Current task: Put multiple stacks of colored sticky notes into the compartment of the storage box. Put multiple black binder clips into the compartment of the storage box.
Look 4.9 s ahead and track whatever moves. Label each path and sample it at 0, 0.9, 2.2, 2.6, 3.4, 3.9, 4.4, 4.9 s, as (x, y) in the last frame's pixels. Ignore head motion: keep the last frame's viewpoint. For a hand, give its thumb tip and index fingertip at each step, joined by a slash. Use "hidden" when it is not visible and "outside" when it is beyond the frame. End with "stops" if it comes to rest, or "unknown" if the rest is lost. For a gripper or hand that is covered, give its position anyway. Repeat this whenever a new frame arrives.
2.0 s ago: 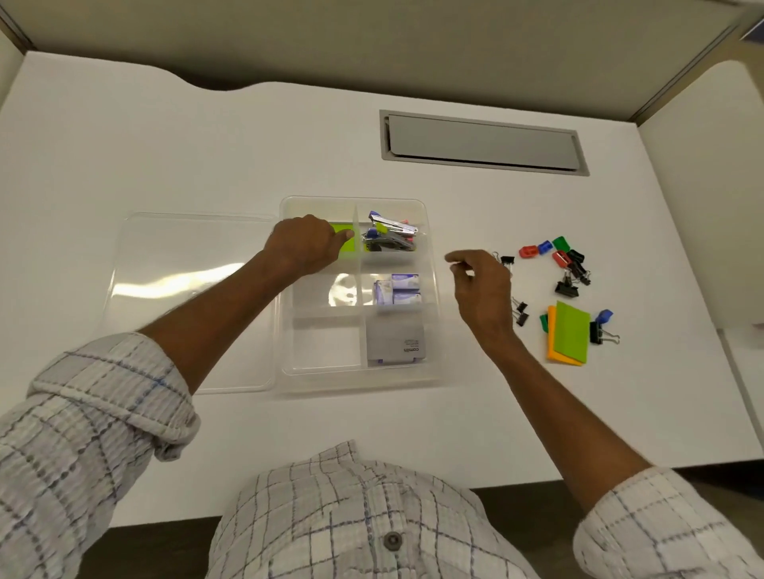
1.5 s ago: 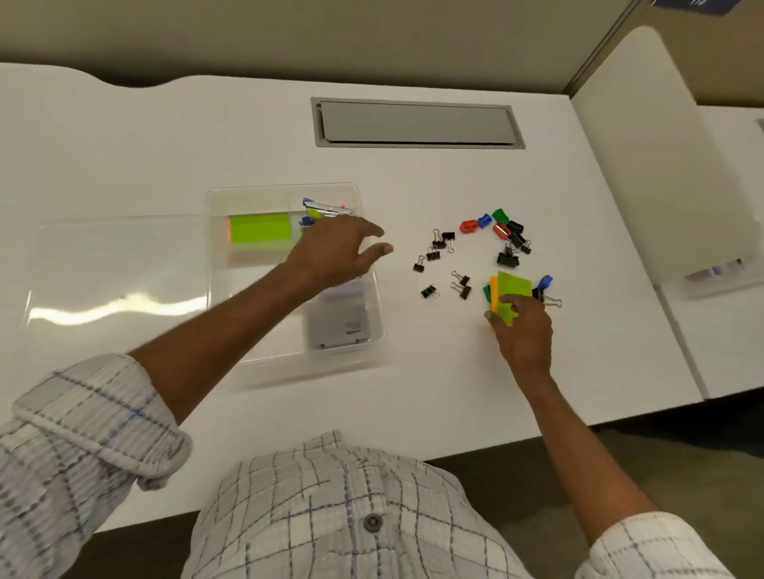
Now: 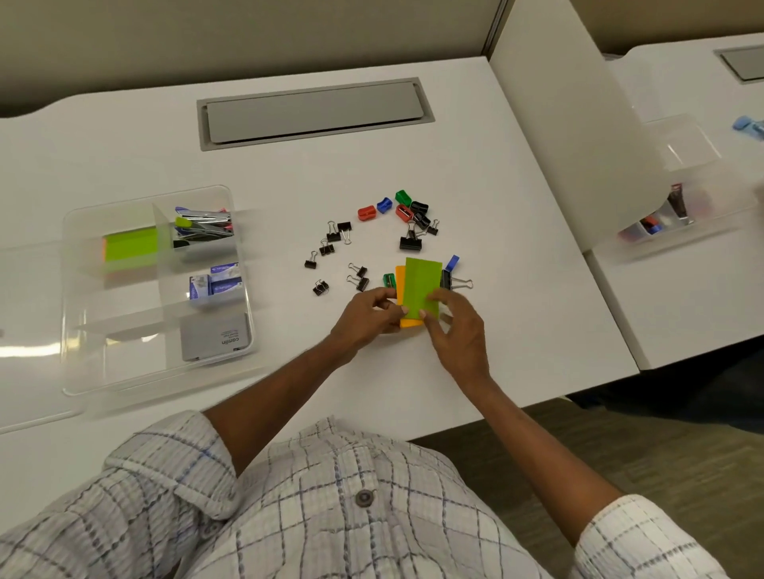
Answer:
green and orange sticky notes: (419, 290) (375, 277) (124, 230) (111, 229) (142, 239) (129, 241) stops
left hand: (406, 309)/(408, 298) (355, 292)/(366, 282) (77, 242)/(74, 233) (79, 244)/(65, 234) (114, 246)/(118, 260) (163, 246)/(171, 239) (296, 286)/(298, 257) (327, 306)/(326, 285)
right hand: (424, 314)/(432, 297) (387, 295)/(388, 269) (148, 230)/(159, 219) (128, 220)/(142, 208) (134, 223)/(130, 221) (210, 255)/(204, 247) (333, 275)/(333, 257) (359, 291)/(357, 266)

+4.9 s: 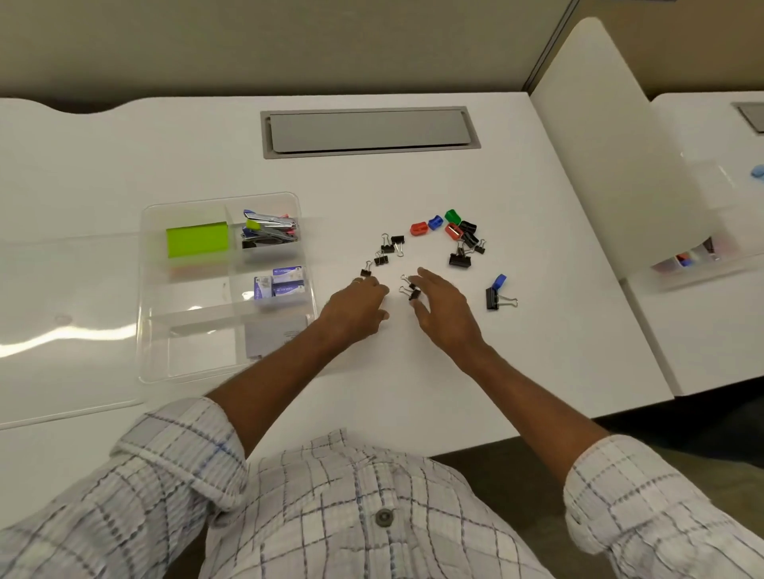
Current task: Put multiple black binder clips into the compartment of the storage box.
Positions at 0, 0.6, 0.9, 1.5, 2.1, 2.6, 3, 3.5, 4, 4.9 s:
small black binder clip: hidden (374, 291) (378, 290) (371, 281) (341, 270) (225, 266) (176, 283) hidden hidden hidden
pair of small black binder clips: (412, 290) (406, 289) (410, 288) (408, 282) (372, 283) (262, 273) (207, 276) (201, 286) (195, 294) (195, 294)
left hand: (384, 314)/(382, 294) (377, 296)/(381, 292) (384, 294)/(383, 289) (378, 285)/(375, 281) (348, 273)/(348, 264) (217, 259)/(226, 258) (167, 279)/(173, 271) (185, 278)/(197, 266) (310, 273)/(315, 259) (380, 281)/(372, 271)
right hand: (416, 302)/(413, 278) (415, 297)/(408, 291) (408, 299)/(411, 264) (410, 287)/(409, 278) (369, 272)/(364, 272) (244, 237)/(237, 258) (186, 243)/(187, 268) (241, 287)/(216, 267) (346, 284)/(336, 265) (392, 276)/(379, 264)

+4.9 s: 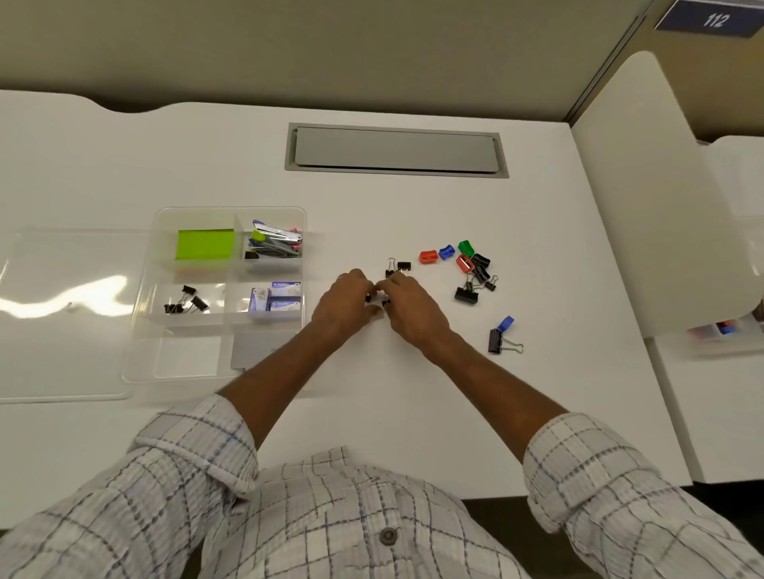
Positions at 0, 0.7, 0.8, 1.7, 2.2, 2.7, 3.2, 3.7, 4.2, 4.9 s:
small black binder clip: (370, 295) (373, 266) (372, 270) (354, 278) (342, 284) (216, 290) hidden hidden hidden hidden
small black binder clip: (390, 272) (390, 272) (390, 272) (385, 259) (357, 250) (234, 265) (196, 269) hidden hidden hidden
small black binder clip: (405, 266) (405, 266) (403, 266) (415, 273) (397, 269) (295, 269) (219, 275) hidden hidden hidden
left hand: (378, 308)/(372, 296) (374, 256)/(384, 261) (380, 251)/(384, 261) (382, 253)/(386, 265) (351, 250)/(361, 251) (222, 262)/(231, 266) (180, 260)/(196, 265) (165, 245)/(192, 256) (269, 272)/(281, 268) (432, 305)/(434, 290)
right hand: (391, 304)/(380, 290) (421, 272)/(418, 268) (417, 269)/(413, 263) (407, 276)/(416, 268) (401, 245)/(384, 260) (291, 233)/(271, 259) (192, 233)/(189, 258) (214, 259)/(208, 260) (319, 284)/(313, 279) (459, 313)/(459, 296)

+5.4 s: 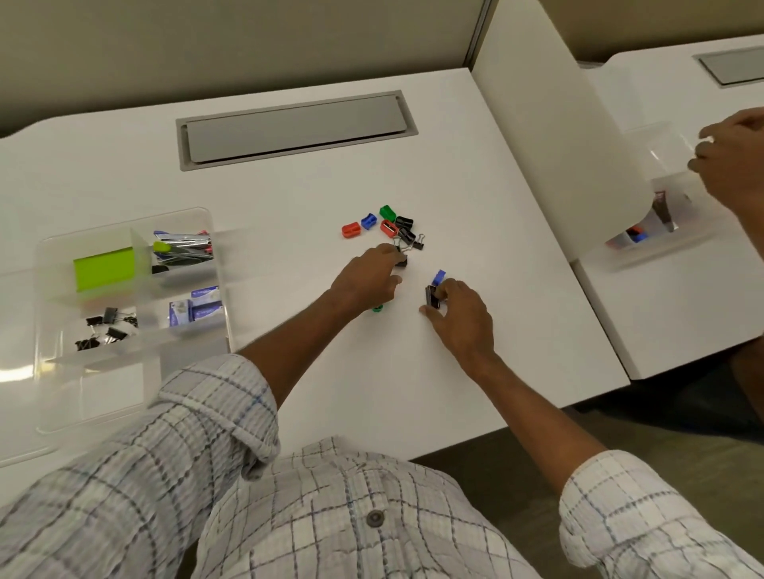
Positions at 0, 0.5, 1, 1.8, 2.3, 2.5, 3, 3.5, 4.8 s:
large black binder clip: (400, 260) (389, 275) (354, 257) (325, 276) (320, 279) (317, 278) (315, 287) (298, 286) (110, 310)
large black binder clip: (432, 297) (426, 296) (401, 267) (388, 261) (388, 256) (401, 254) (375, 265) (349, 276) hidden
left hand: (399, 278)/(402, 254) (397, 284)/(391, 269) (347, 238)/(348, 243) (312, 262)/(321, 260) (304, 268)/(316, 264) (300, 270)/(316, 265) (310, 274)/(314, 277) (293, 285)/(291, 272) (59, 325)/(83, 302)
right hand: (425, 309)/(440, 299) (422, 306)/(424, 284) (397, 270)/(396, 257) (392, 265)/(394, 259) (390, 262)/(391, 248) (394, 262)/(395, 255) (391, 285)/(397, 277) (329, 269)/(329, 276) (120, 316)/(103, 300)

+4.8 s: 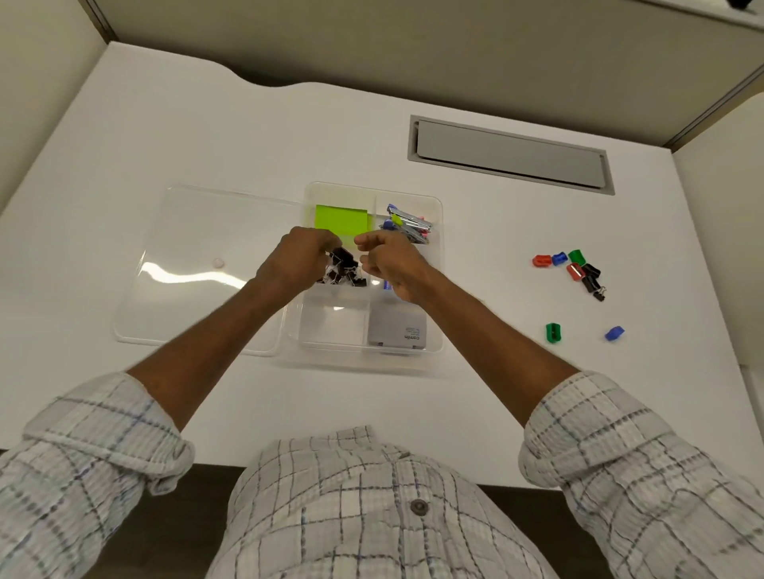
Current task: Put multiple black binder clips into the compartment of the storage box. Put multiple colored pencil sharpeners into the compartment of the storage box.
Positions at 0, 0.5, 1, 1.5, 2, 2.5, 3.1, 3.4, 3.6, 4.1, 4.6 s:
small black binder clip: (599, 294) (599, 294) (599, 294) (599, 294) (603, 295) (604, 297) (554, 298) (525, 303) (515, 303) (387, 263) (326, 253)
left hand: (319, 256)/(336, 244) (346, 266)/(347, 269) (461, 267)/(465, 251) (581, 306)/(582, 284) (586, 312)/(573, 293) (527, 316)/(522, 286) (517, 317)/(508, 288) (529, 309)/(531, 293) (523, 308)/(522, 297) (404, 267)/(399, 258) (341, 262)/(340, 252)
right hand: (372, 267)/(357, 248) (417, 268)/(399, 252) (507, 283)/(508, 269) (609, 310)/(613, 295) (610, 306)/(608, 293) (615, 309)/(609, 299) (555, 307)/(558, 294) (537, 299)/(532, 290) (531, 297)/(524, 290) (471, 334)/(492, 300) (471, 330)/(494, 297)

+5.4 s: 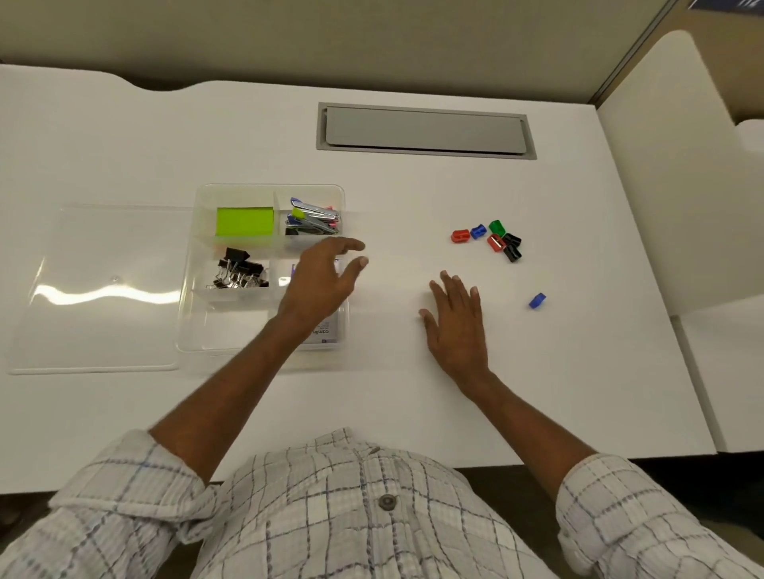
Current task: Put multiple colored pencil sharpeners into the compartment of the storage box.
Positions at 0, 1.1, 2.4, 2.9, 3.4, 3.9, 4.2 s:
green pencil sharpener: hidden (463, 311) (451, 269) (445, 282) (366, 287) (253, 309) (235, 331)
blue pencil sharpener: (537, 301) (537, 301) (527, 265) (482, 279) (403, 288) (283, 300) (248, 306)
black pencil sharpener: (512, 253) (512, 253) (511, 258) (455, 269) (383, 282) (268, 300) (240, 313)
left hand: (363, 259)/(361, 247) (469, 289)/(479, 303) (461, 251)/(462, 260) (447, 266)/(453, 266) (379, 271)/(380, 268) (249, 284)/(265, 284) (210, 285)/(233, 291)
right hand: (427, 310)/(438, 285) (529, 310)/(534, 294) (514, 259)/(520, 262) (466, 266)/(464, 284) (412, 260)/(391, 278) (278, 272)/(269, 294) (244, 283)/(252, 293)

